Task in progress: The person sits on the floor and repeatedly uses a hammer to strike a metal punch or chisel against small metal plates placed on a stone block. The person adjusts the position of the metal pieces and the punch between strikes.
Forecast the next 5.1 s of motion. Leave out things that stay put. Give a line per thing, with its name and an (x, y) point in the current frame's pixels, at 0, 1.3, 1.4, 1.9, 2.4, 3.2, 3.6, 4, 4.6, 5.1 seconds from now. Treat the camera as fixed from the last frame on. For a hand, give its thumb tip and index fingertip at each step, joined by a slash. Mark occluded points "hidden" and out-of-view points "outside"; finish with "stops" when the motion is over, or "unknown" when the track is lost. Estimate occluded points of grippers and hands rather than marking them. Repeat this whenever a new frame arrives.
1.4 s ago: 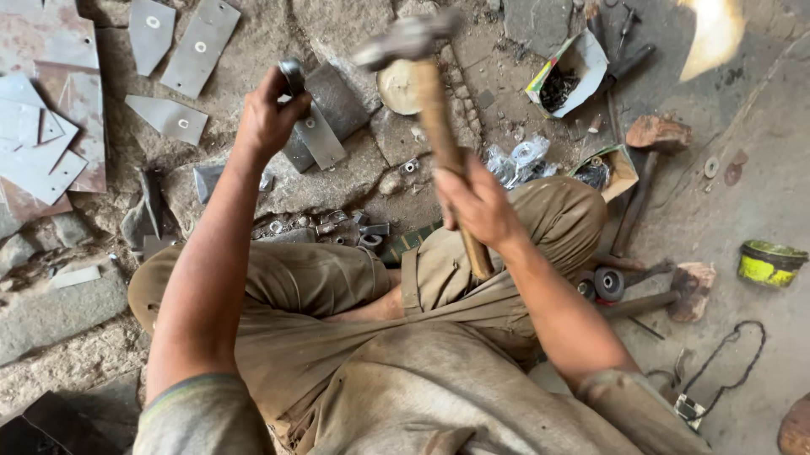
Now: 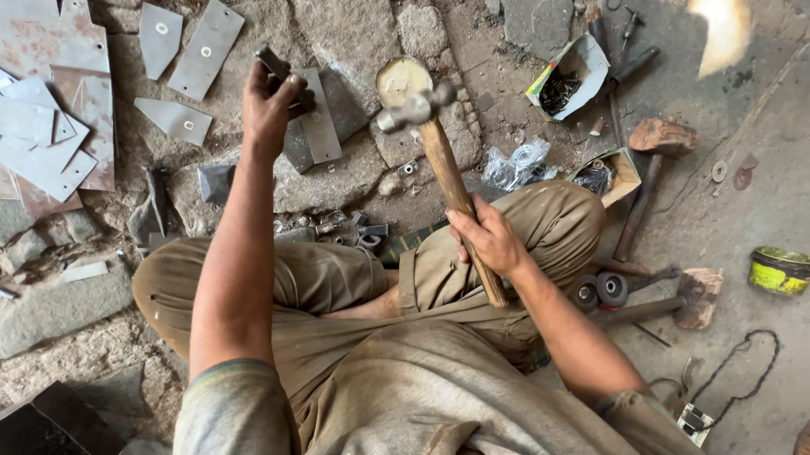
ball-peen hammer with wooden handle: (448, 177) (452, 202) (452, 204) (445, 204) (445, 202) (672, 222) (446, 156) (469, 153) (402, 126) (444, 187)
dark steel punch: (278, 71) (325, 88) (330, 91) (271, 91) (312, 90) (313, 105) (289, 82) (295, 79) (296, 103) (312, 64)
left hand: (290, 75)/(275, 59) (324, 109)/(325, 96) (328, 113)/(328, 99) (289, 106)/(270, 75) (316, 108)/(309, 93) (323, 116)/(313, 109) (301, 95)/(287, 76) (305, 96)/(293, 79) (308, 102)/(293, 93) (328, 75)/(316, 56)
right hand: (454, 213)/(452, 213) (452, 230)/(448, 234) (452, 233)/(448, 235) (446, 232)/(442, 233) (444, 232)/(438, 229) (492, 184)/(487, 165) (451, 202)/(449, 200) (473, 206)/(468, 203) (419, 164)/(428, 162) (452, 223)/(450, 223)

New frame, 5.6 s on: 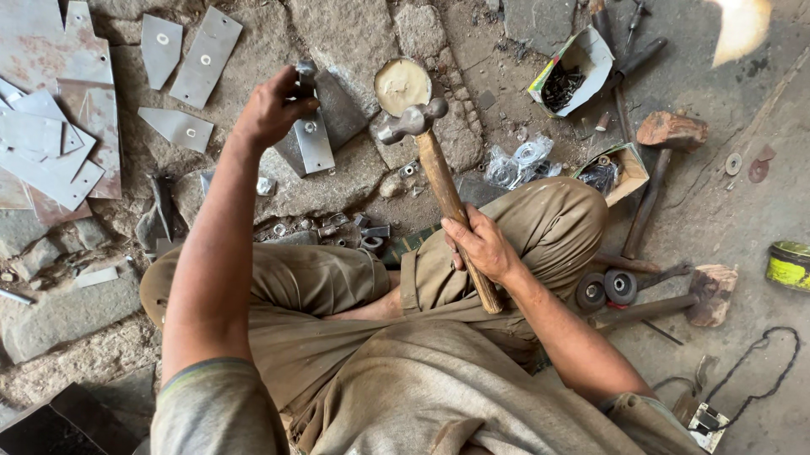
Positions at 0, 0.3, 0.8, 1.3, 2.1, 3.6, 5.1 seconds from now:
ball-peen hammer with wooden handle: (443, 187) (448, 186) (676, 218) (469, 155) (693, 194) (418, 109) (573, 91)
dark steel punch: (305, 83) (317, 86) (330, 101) (307, 74) (314, 96) (281, 107) (303, 102)
left hand: (312, 101)/(307, 90) (320, 105)/(318, 94) (331, 114)/(324, 105) (316, 92)/(306, 74) (320, 104)/(311, 93) (291, 93)/(266, 87) (317, 109)/(295, 102)
right hand: (448, 222)/(448, 226) (451, 221)/(449, 223) (571, 185)/(555, 164) (473, 201)/(468, 201) (561, 141)/(548, 123) (439, 159)/(445, 157) (444, 131)/(454, 109)

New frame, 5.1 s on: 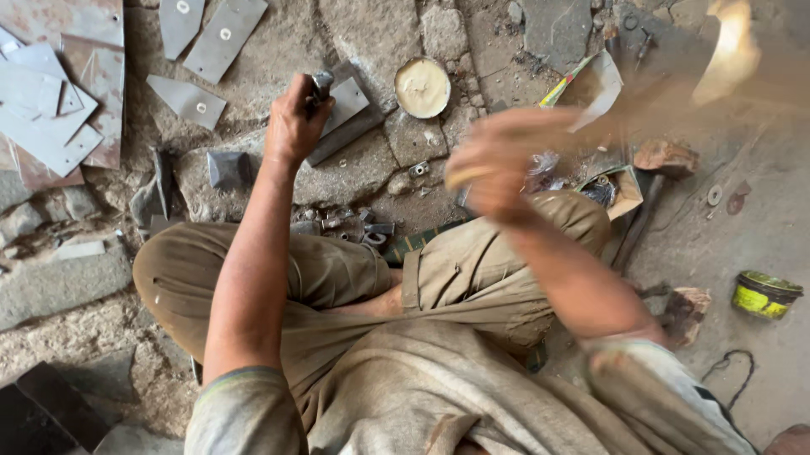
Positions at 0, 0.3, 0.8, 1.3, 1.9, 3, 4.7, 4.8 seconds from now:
ball-peen hammer with wooden handle: (601, 116) (491, 147) (572, 224) (571, 224) (564, 229) (513, 200) (431, 156) (464, 157)
dark steel punch: (316, 92) (261, 76) (296, 160) (169, 93) (202, 101) (334, 57) (344, 105) (343, 87)
rectangular steel plate with washer: (337, 109) (337, 109) (351, 186) (334, 206) stops
tapered steel plate with washer: (190, 102) (190, 102) (190, 102) (190, 102) (255, 120) (337, 131) stops
left hand: (330, 101)/(309, 91) (296, 88)/(274, 71) (325, 180)/(303, 153) (184, 108)/(168, 102) (229, 126)/(216, 108) (342, 89)/(340, 71) (344, 108)/(346, 110) (344, 104)/(349, 94)
right hand: (471, 140)/(481, 119) (493, 208)/(491, 208) (555, 249)/(551, 251) (554, 249)/(550, 249) (549, 252)/(546, 253) (492, 247)/(493, 232) (432, 203)/(442, 201) (458, 213)/(464, 207)

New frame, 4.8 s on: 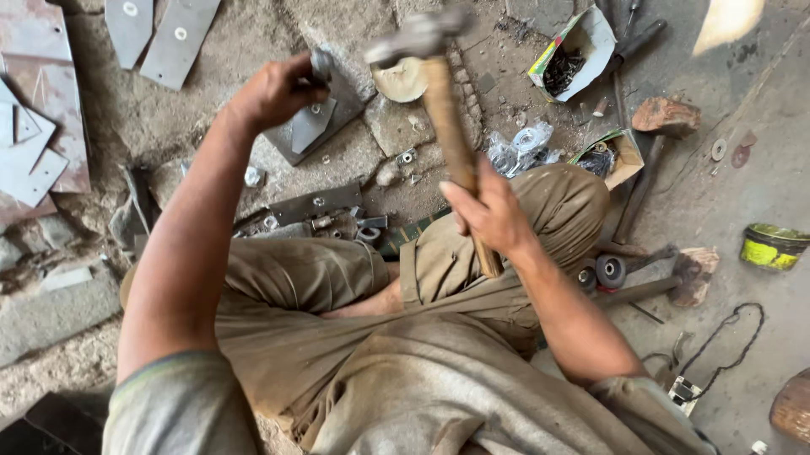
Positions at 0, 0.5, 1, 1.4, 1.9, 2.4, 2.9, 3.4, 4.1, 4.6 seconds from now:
ball-peen hammer with wooden handle: (452, 133) (480, 169) (401, 126) (480, 155) (624, 96) (464, 112) (482, 189) (475, 195) (675, 146) (400, 141)
dark steel punch: (318, 71) (323, 61) (310, 89) (284, 53) (297, 63) (259, 80) (297, 96) (287, 53) (322, 79) (307, 84)
tapered steel plate with washer: (310, 121) (310, 121) (310, 121) (310, 121) (310, 121) (310, 121) (307, 110) stops
left hand: (321, 89)/(325, 77) (319, 88)/(317, 70) (320, 95)/(311, 94) (295, 70)/(286, 57) (303, 84)/(298, 75) (283, 75)/(269, 66) (285, 97)/(307, 91) (297, 79)/(291, 50) (317, 93)/(323, 88) (308, 90)/(303, 89)
right hand: (451, 192)/(457, 186) (476, 221)/(478, 212) (416, 161)/(425, 172) (475, 207)/(478, 195) (575, 175)/(573, 165) (468, 172)/(469, 160) (476, 223)/(473, 218) (466, 231)/(467, 229) (580, 225)/(580, 225) (409, 188)/(420, 190)

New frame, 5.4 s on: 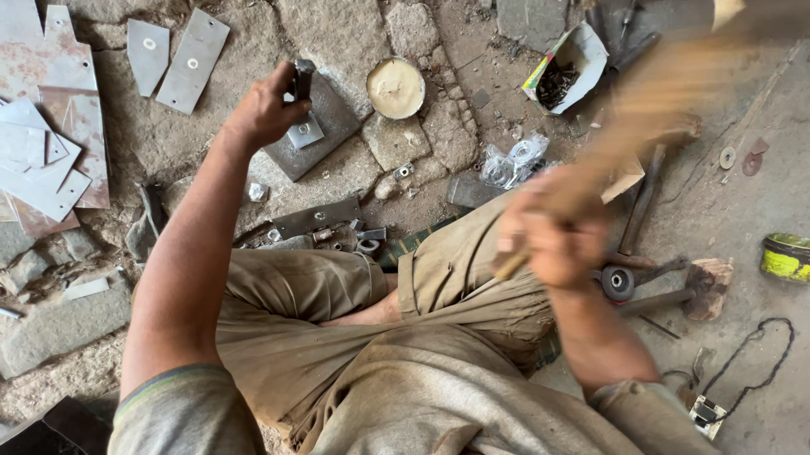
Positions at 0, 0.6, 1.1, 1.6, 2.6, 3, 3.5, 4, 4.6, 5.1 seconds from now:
ball-peen hammer with wooden handle: (620, 133) (422, 127) (458, 152) (629, 129) (551, 229) (521, 214) (480, 217) (477, 215) (507, 148) (482, 175)
dark steel punch: (302, 82) (283, 87) (290, 76) (299, 93) (292, 100) (263, 117) (292, 89) (301, 100) (317, 112) (285, 84)
tapered steel plate with washer: (304, 128) (304, 128) (304, 128) (304, 128) (297, 98) (308, 132) (316, 141) stops
left hand: (305, 102)/(296, 83) (298, 101)/(281, 87) (294, 93)/(286, 75) (303, 104)/(291, 95) (317, 114)/(270, 105) (284, 148)/(262, 123) (306, 108)/(301, 97) (306, 124)/(305, 107) (323, 129)/(310, 119) (301, 101)/(289, 88)
right hand: (539, 219)/(539, 199) (437, 188)/(443, 176) (462, 216)/(464, 206) (425, 146)/(432, 120) (533, 267)/(539, 262) (511, 257)/(514, 251) (472, 261)/(471, 253) (471, 260)/(471, 254) (427, 192)/(437, 183) (471, 229)/(477, 221)

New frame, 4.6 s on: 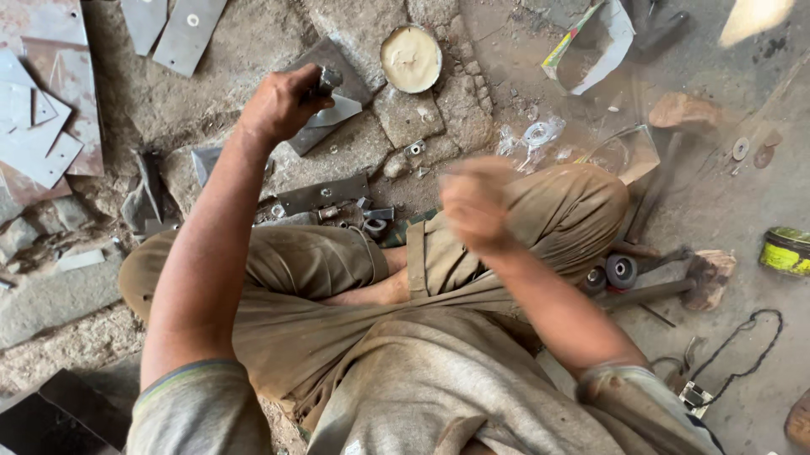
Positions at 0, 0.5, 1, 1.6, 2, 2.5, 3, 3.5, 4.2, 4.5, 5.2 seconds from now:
ball-peen hammer with wooden handle: (532, 126) (498, 155) (730, 168) (483, 107) (483, 132) (787, 206) (437, 100) (584, 199) (580, 181) (566, 171) (433, 182)
dark steel punch: (324, 82) (291, 50) (300, 58) (262, 55) (284, 49) (285, 52) (284, 84) (303, 91) (264, 137) (62, 131) (39, 237)
tapered steel plate with washer: (333, 111) (333, 111) (333, 111) (333, 111) (333, 111) (333, 111) (333, 111) (318, 117) (299, 132) (87, 115) (96, 208)
left hand: (330, 101)/(316, 90) (308, 70)/(295, 55) (314, 77)/(303, 64) (287, 53)/(268, 37) (300, 63)/(293, 54) (301, 69)/(293, 67) (293, 69)/(281, 63) (309, 110)/(289, 92) (286, 150)/(267, 143) (112, 139)/(96, 133) (72, 214)/(58, 218)
right hand: (444, 170)/(455, 162) (483, 212)/(489, 203) (645, 203)/(643, 184) (479, 177)/(482, 164) (478, 200)/(482, 189) (748, 185)/(753, 166) (449, 166)/(454, 154) (559, 233)/(562, 226) (555, 212)/(560, 209) (542, 204)/(545, 201) (429, 195)/(429, 201)

